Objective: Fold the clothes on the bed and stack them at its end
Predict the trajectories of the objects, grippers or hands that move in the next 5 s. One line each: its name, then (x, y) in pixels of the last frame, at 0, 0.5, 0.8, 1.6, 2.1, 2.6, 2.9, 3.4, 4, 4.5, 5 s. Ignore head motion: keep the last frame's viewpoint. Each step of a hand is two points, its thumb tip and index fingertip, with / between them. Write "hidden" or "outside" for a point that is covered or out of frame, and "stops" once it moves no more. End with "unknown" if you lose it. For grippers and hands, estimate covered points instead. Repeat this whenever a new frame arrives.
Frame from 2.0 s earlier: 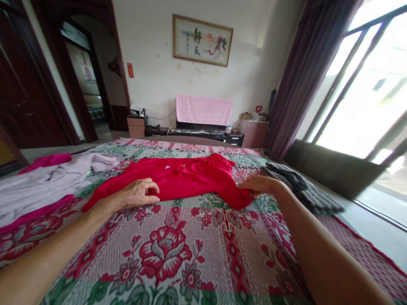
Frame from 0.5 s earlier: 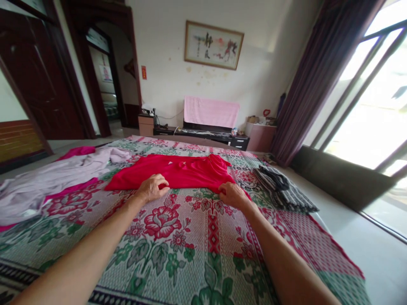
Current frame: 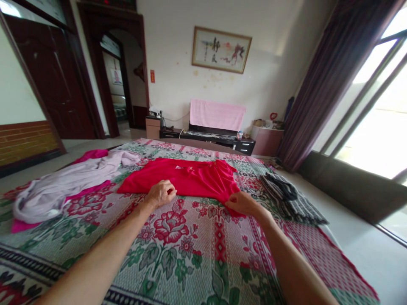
left hand: (175, 190)/(174, 193) (131, 183)/(123, 185) (129, 183)/(125, 185) (130, 192)/(137, 188) (125, 186)/(130, 185) (123, 187)/(127, 187) (121, 187)/(125, 188) (140, 184)/(141, 184) (212, 206)/(214, 208) (212, 207)/(215, 209) (214, 209)/(217, 207)
right hand: (229, 200)/(230, 205) (239, 192)/(241, 190) (236, 187)/(238, 190) (208, 197)/(205, 195) (211, 193)/(207, 196) (212, 200)/(209, 203) (212, 203)/(210, 208) (227, 182)/(224, 182) (231, 184)/(232, 181) (241, 185)/(241, 182) (252, 201)/(255, 206)

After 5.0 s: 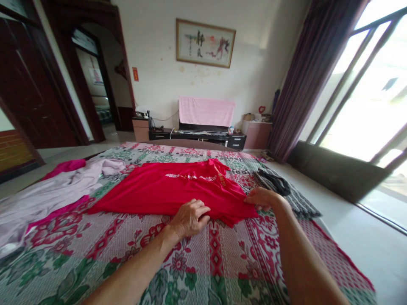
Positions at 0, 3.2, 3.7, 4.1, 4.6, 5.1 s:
left hand: (207, 215)/(210, 212) (183, 198)/(175, 189) stops
right hand: (246, 200)/(250, 205) (249, 198)/(252, 197) (214, 170)/(212, 173) unknown

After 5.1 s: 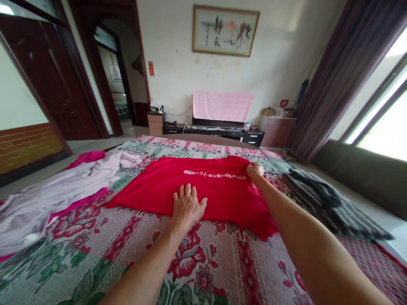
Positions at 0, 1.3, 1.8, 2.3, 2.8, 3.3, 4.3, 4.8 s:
red T-shirt with printed lettering: (193, 188) (198, 186) (201, 186) (200, 189) (204, 187) (202, 187) (205, 190) (206, 188)
left hand: (204, 198)/(194, 187) (203, 198)/(193, 187) (193, 182)/(190, 176) (203, 179)/(203, 175) (205, 173)/(201, 168) (175, 172)/(172, 168) (120, 201)/(128, 194) (130, 181)/(131, 186)
right hand: (247, 166)/(245, 165) (213, 184)/(213, 177) (214, 189)/(208, 186) (216, 188)/(216, 188) (215, 188)/(216, 180) (215, 188)/(215, 180) (193, 211)/(186, 214) (183, 213)/(185, 216)

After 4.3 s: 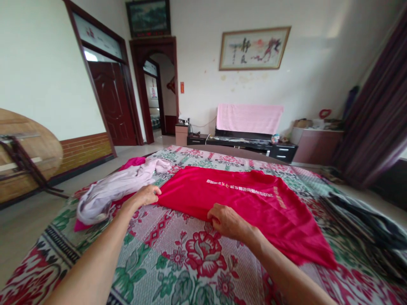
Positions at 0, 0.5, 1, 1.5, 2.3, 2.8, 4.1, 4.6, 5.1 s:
red T-shirt with printed lettering: (228, 202) (229, 200) (231, 200) (230, 200) (225, 198) (228, 200) (227, 189) stops
left hand: (155, 200)/(160, 195) (164, 184)/(163, 188) (175, 177)/(172, 178) (175, 173)/(173, 174) (172, 199)/(173, 197) (159, 201)/(163, 201) (173, 174)/(170, 173) (169, 180)/(172, 177) (168, 180)/(170, 178)
right hand: (216, 220)/(209, 221) (207, 220)/(208, 223) (209, 216)/(208, 220) (209, 218)/(208, 221) (265, 229)/(263, 231) (276, 239)/(268, 234) unknown

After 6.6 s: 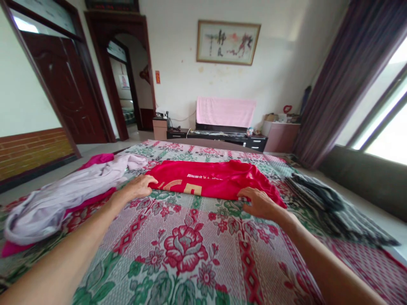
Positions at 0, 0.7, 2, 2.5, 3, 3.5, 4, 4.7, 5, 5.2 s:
red T-shirt with printed lettering: (207, 180) (207, 177) (206, 191) stops
left hand: (148, 188)/(158, 184) (143, 180)/(150, 178) (178, 186)/(180, 187) (218, 207)/(220, 210) (211, 200)/(208, 192) stops

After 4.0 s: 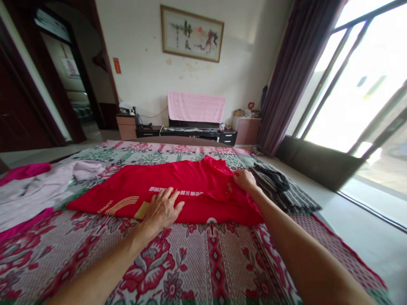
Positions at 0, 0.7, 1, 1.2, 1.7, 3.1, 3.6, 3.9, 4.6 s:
right hand: (235, 176)/(233, 177) (237, 169)/(237, 170) (239, 169)/(238, 171) (238, 173)/(238, 176) (245, 185)/(244, 187) (260, 209)/(259, 203) (258, 224)/(262, 225) (259, 208)/(252, 208) (241, 201)/(239, 195)

